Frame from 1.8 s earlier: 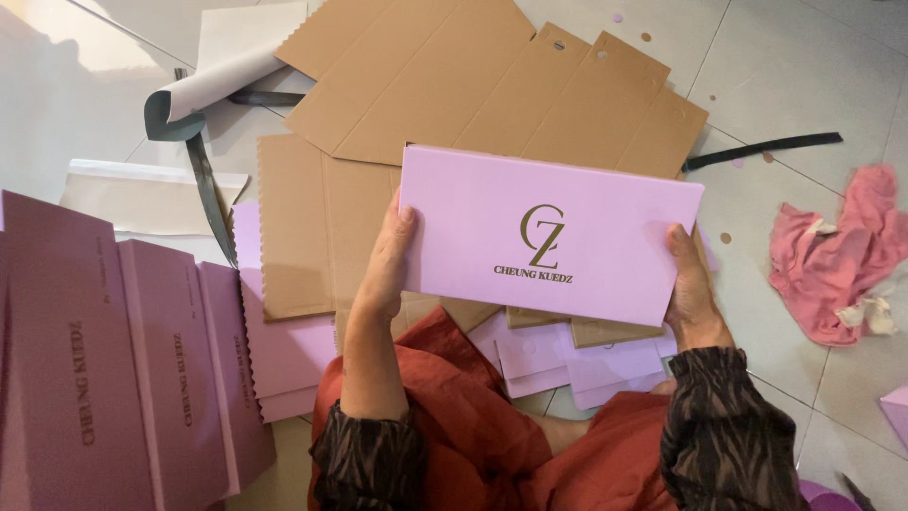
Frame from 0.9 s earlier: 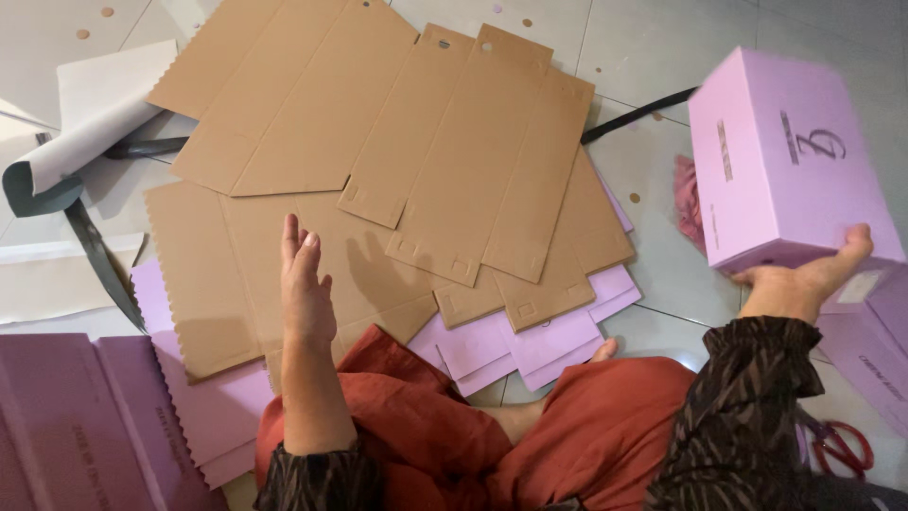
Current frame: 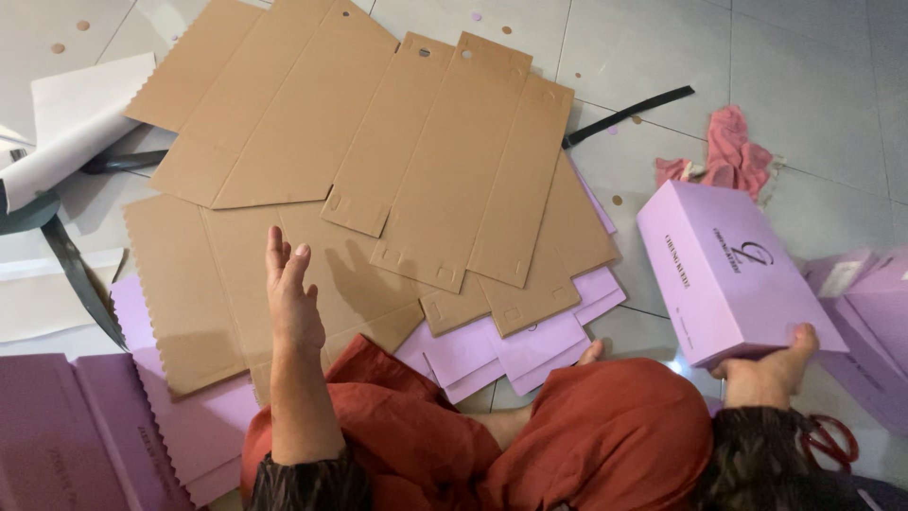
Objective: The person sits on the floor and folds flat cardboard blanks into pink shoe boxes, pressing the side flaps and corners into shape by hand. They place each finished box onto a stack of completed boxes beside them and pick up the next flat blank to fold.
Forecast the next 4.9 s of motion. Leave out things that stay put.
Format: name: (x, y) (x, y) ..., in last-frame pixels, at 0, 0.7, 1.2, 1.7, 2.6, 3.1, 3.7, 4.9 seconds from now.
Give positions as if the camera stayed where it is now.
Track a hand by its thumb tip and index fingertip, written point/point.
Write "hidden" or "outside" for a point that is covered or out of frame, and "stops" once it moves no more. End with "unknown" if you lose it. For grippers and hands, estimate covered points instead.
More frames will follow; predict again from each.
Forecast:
assembled pink shoe box: (731, 273) (743, 217) stops
purple plastic cup: (751, 431) (751, 431) (751, 431) (765, 453) (895, 502) outside outside outside
left hand: (302, 249)/(271, 230) (300, 252)/(269, 231) (355, 274)/(329, 246) (405, 344)/(390, 304) (406, 335)/(397, 300) stops
right hand: (802, 326)/(775, 335) (783, 294)/(798, 281) (676, 430)/(665, 426) (715, 401)/(685, 406) (814, 407)/(777, 406) outside outside outside

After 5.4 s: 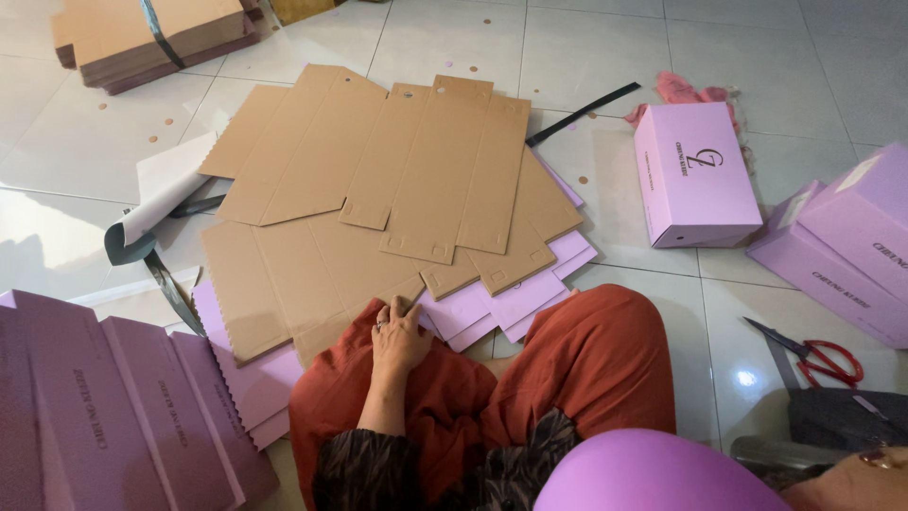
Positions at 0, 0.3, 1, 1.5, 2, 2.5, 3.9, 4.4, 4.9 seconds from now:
purple plastic cup: (655, 478) (684, 464) (789, 296) (748, 362) (748, 359) hidden hidden hidden hidden
brown and pink cardboard box blank: (366, 159) (366, 159) (366, 159) (366, 159) (366, 159) (366, 159) (373, 210) (394, 195) (397, 200)
left hand: (430, 334)/(419, 306) (430, 334)/(419, 305) (432, 333)/(425, 305) (437, 335)/(429, 307) (412, 302)/(403, 281) (403, 298)/(396, 282) (319, 314)/(284, 293) (387, 297)/(361, 255) (435, 313)/(416, 269)
right hand: (686, 452)/(708, 456) (764, 415)/(773, 432) (824, 328)/(814, 345) (713, 379)/(742, 390) (742, 324)/(785, 320) (501, 264)/(499, 215) (520, 212)/(547, 196) (504, 232)/(508, 220) (489, 254)/(488, 239)

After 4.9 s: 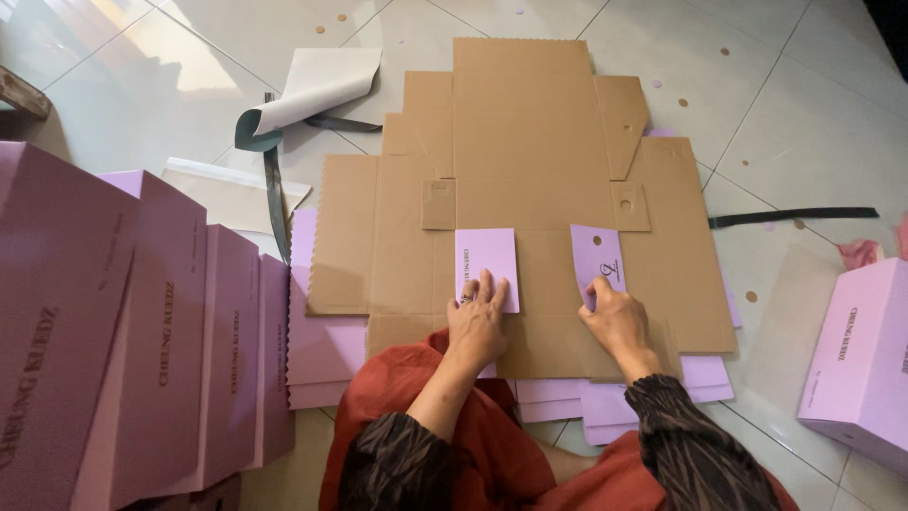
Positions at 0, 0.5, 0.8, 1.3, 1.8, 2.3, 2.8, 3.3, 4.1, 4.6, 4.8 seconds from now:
brown and pink cardboard box blank: (531, 213) (532, 211) (529, 207) (543, 215) (557, 208) (551, 224) (562, 218) (561, 219) (556, 204) stops
left hand: (499, 331)/(502, 278) (491, 272)/(472, 249) (447, 225)/(433, 228) (469, 234)/(436, 231) (478, 246)/(470, 210) (496, 246)/(486, 227) (474, 267)/(439, 216) (539, 311)/(557, 281) (546, 326)/(529, 321) (560, 301)/(532, 288) (555, 301)/(540, 290)
right hand: (583, 301)/(590, 285) (582, 301)/(599, 273) (646, 237)/(631, 239) (629, 250)/(627, 256) (634, 253)/(668, 219) (631, 257)/(628, 234) (679, 266)/(721, 226) (626, 345)/(629, 271) (601, 339)/(595, 325) (595, 298)/(610, 303) (598, 303)/(613, 305)

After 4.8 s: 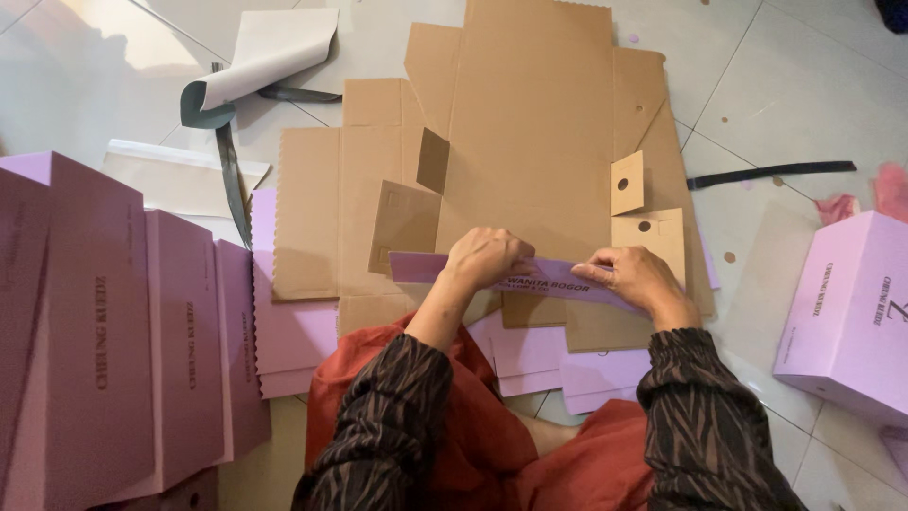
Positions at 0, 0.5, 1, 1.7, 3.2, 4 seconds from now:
brown and pink cardboard box blank: (528, 168) (485, 146) (472, 165) (461, 164) (465, 153) (475, 150)
left hand: (536, 273)/(521, 262) (492, 274)/(497, 246) (518, 299)/(483, 278) (487, 283)/(461, 309) (517, 268)/(503, 271) (520, 261)/(510, 270)
right hand: (579, 272)/(594, 273) (575, 279)/(581, 265) (576, 251)/(619, 206) (560, 262)/(562, 230) (520, 277)/(520, 282) (521, 277)/(529, 288)

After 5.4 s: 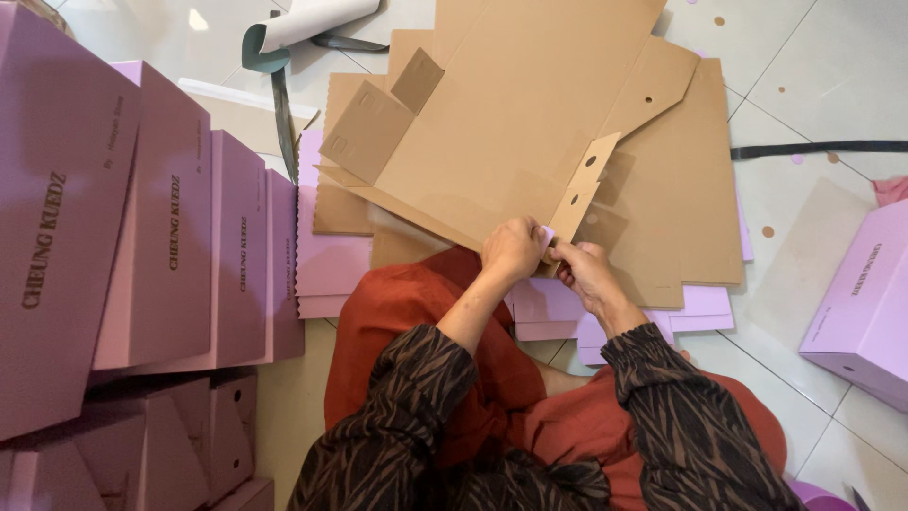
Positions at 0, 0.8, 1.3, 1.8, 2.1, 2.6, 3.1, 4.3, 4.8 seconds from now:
brown and pink cardboard box blank: (514, 111) (513, 110) (515, 112) (519, 114) (519, 117) (576, 173) (626, 204) (627, 197) (534, 126)
left hand: (541, 227)/(536, 234) (539, 232)/(536, 232) (541, 231)/(540, 232) (539, 240)/(537, 238) (520, 268)/(526, 245) (534, 335)/(546, 317) (514, 344)/(509, 338) (497, 312)/(502, 308) (518, 299)/(526, 271)
right hand: (548, 243)/(553, 249) (549, 244)/(554, 255) (544, 243)/(550, 249) (541, 240)/(538, 254) (543, 252)/(556, 260) (539, 314)/(528, 313) (527, 329)/(529, 328) (524, 301)/(512, 299) (616, 243)/(599, 244)

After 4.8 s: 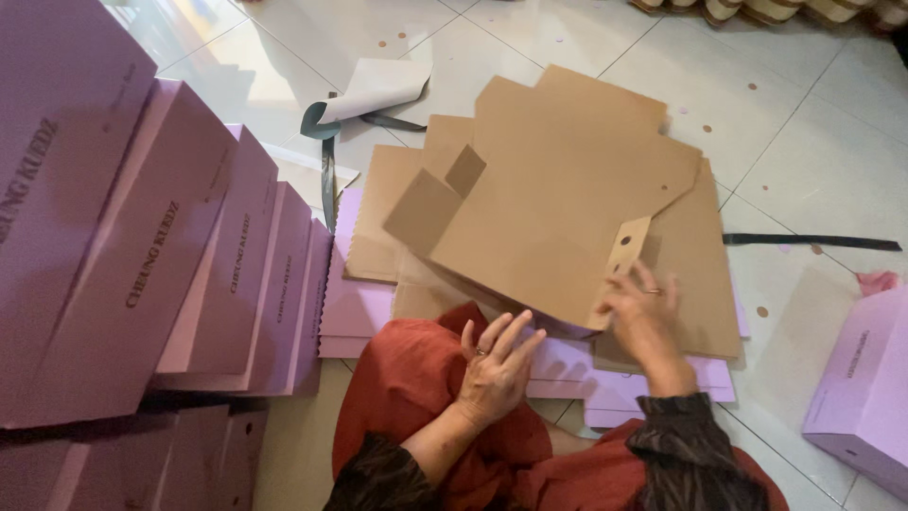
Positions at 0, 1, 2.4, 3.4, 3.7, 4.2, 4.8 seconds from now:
brown and pink cardboard box blank: (546, 202) (562, 231) (615, 272) (571, 259) (584, 249) (625, 232) (561, 312)
left hand: (525, 359)/(535, 331) (521, 342)/(493, 325) (395, 401)/(391, 361) (321, 426)/(347, 397) (349, 492)/(325, 428) (443, 454)/(418, 393) (590, 451)/(540, 349)
right hand: (620, 314)/(603, 313) (629, 357)/(621, 345) (723, 422)/(736, 385) (712, 387)/(726, 352) (735, 373)/(745, 342) (793, 402)/(806, 366) (605, 504)/(595, 487)

